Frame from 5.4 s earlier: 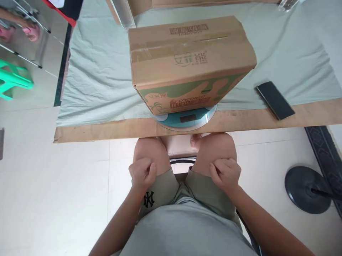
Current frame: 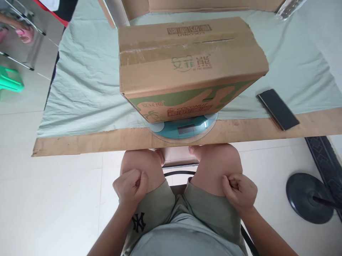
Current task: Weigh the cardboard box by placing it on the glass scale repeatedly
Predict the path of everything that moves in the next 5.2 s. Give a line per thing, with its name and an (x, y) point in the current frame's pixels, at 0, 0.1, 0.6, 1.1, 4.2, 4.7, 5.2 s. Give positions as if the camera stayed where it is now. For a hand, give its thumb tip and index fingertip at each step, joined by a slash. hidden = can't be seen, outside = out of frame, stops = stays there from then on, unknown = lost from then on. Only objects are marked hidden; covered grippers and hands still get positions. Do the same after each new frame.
left hand: (141, 171)/(134, 190) (140, 170)/(133, 190) (137, 173)/(129, 193) (130, 173)/(120, 192) unknown
right hand: (225, 174)/(229, 184) (225, 173)/(226, 178) (224, 174)/(222, 175) (228, 175)/(224, 175) unknown

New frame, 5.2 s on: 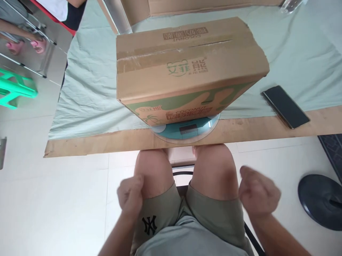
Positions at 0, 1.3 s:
left hand: (141, 176)/(133, 194) (147, 171)/(143, 188)

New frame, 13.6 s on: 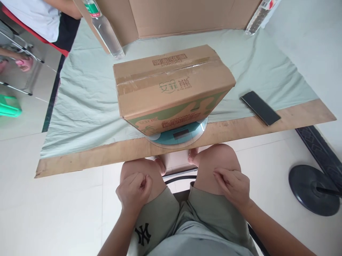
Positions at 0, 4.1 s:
left hand: (144, 175)/(139, 190) (140, 217)/(130, 241)
right hand: (217, 171)/(215, 172) (222, 193)/(234, 210)

